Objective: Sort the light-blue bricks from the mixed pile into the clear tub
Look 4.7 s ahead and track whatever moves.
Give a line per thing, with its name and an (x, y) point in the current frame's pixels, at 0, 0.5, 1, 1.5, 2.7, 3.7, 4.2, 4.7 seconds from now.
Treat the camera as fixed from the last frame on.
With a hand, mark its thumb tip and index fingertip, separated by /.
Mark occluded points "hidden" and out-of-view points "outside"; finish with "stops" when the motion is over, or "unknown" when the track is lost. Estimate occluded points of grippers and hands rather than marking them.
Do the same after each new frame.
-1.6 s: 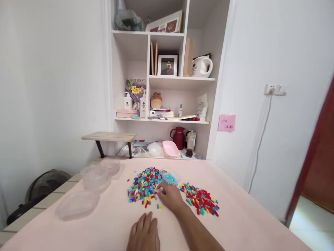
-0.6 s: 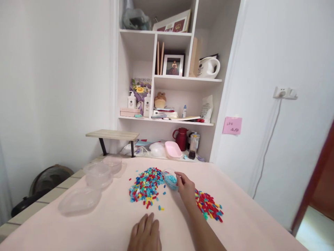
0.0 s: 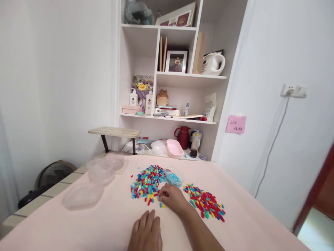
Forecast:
light-blue brick: (158, 195) (158, 193) (159, 189) (179, 173) hidden hidden hidden hidden
light-blue brick: hidden hidden hidden hidden (158, 194) (159, 196) (161, 198) (174, 177)
right hand: (162, 199)/(159, 199) (163, 195)/(160, 199) (162, 189)/(160, 191) (181, 174)/(180, 176) (164, 191)/(158, 194) (162, 198)/(161, 197) (166, 202)/(163, 199) (174, 178)/(173, 180)

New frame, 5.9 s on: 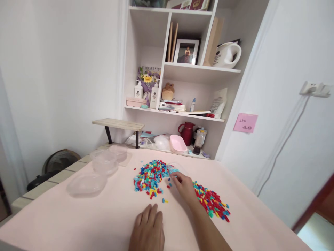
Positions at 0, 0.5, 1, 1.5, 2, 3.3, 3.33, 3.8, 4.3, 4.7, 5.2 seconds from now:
right hand: (173, 176)/(170, 178) (164, 193)/(162, 190) (167, 186)/(163, 185) (184, 170)/(183, 170) (165, 188)/(160, 188) (187, 171)/(185, 172) (188, 171)/(186, 172) (176, 175)/(171, 175) (157, 198)/(148, 191) (165, 191)/(157, 195) (169, 185)/(161, 185)

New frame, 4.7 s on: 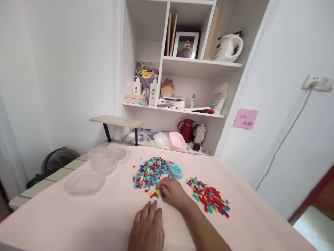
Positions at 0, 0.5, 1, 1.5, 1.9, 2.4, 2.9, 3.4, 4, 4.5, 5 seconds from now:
light-blue brick: hidden hidden hidden hidden (158, 187) (158, 187) (159, 187) (167, 175) (174, 169) hidden hidden
right hand: (164, 188)/(157, 191) (169, 182)/(161, 181) (161, 185)/(158, 184) (161, 190)/(157, 184) (165, 184)/(161, 185) (164, 187)/(158, 184) (163, 187)/(158, 186) (169, 176)/(166, 177) (175, 170)/(172, 171) (166, 182)/(162, 183) (161, 192)/(158, 189)

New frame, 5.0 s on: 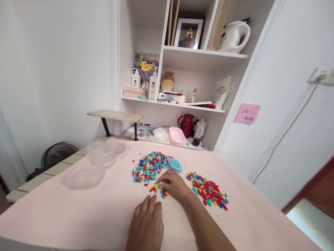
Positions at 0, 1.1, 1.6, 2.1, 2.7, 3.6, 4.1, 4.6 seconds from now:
light-blue brick: (157, 183) (178, 163) hidden hidden hidden hidden hidden hidden
light-blue brick: hidden hidden hidden hidden (158, 185) (154, 185) (178, 160) hidden
right hand: (160, 186)/(158, 183) (178, 163)/(176, 164) (168, 170)/(164, 171) (157, 184)/(149, 184) (164, 183)/(157, 187) (157, 185)/(153, 187) (179, 163)/(176, 160) (158, 181)/(150, 179)

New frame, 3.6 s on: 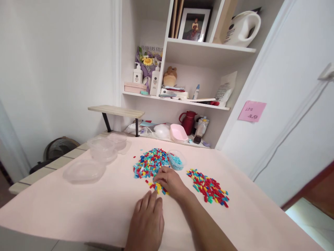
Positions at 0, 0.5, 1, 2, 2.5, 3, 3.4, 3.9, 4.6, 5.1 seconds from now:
light-blue brick: (154, 181) (179, 157) hidden hidden hidden hidden hidden hidden hidden hidden
light-blue brick: hidden hidden hidden hidden hidden (162, 176) (180, 158) hidden hidden hidden
right hand: (158, 180)/(153, 183) (180, 159)/(177, 157) (159, 177)/(150, 175) (163, 176)/(156, 175) (165, 176)/(158, 176) (167, 179)/(162, 178) (180, 159)/(179, 158) (168, 168)/(162, 167) (167, 175)/(161, 178) (166, 174)/(160, 176)

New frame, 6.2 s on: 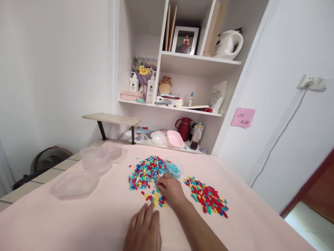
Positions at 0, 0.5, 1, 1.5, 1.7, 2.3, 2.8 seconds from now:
light-blue brick: (157, 185) (172, 171) hidden hidden hidden hidden hidden
right hand: (159, 186)/(156, 187) (173, 171)/(170, 173) (171, 172)/(167, 172) (161, 181)/(154, 175) (163, 182)/(155, 174) (163, 182)/(157, 182) (163, 182)/(160, 182)

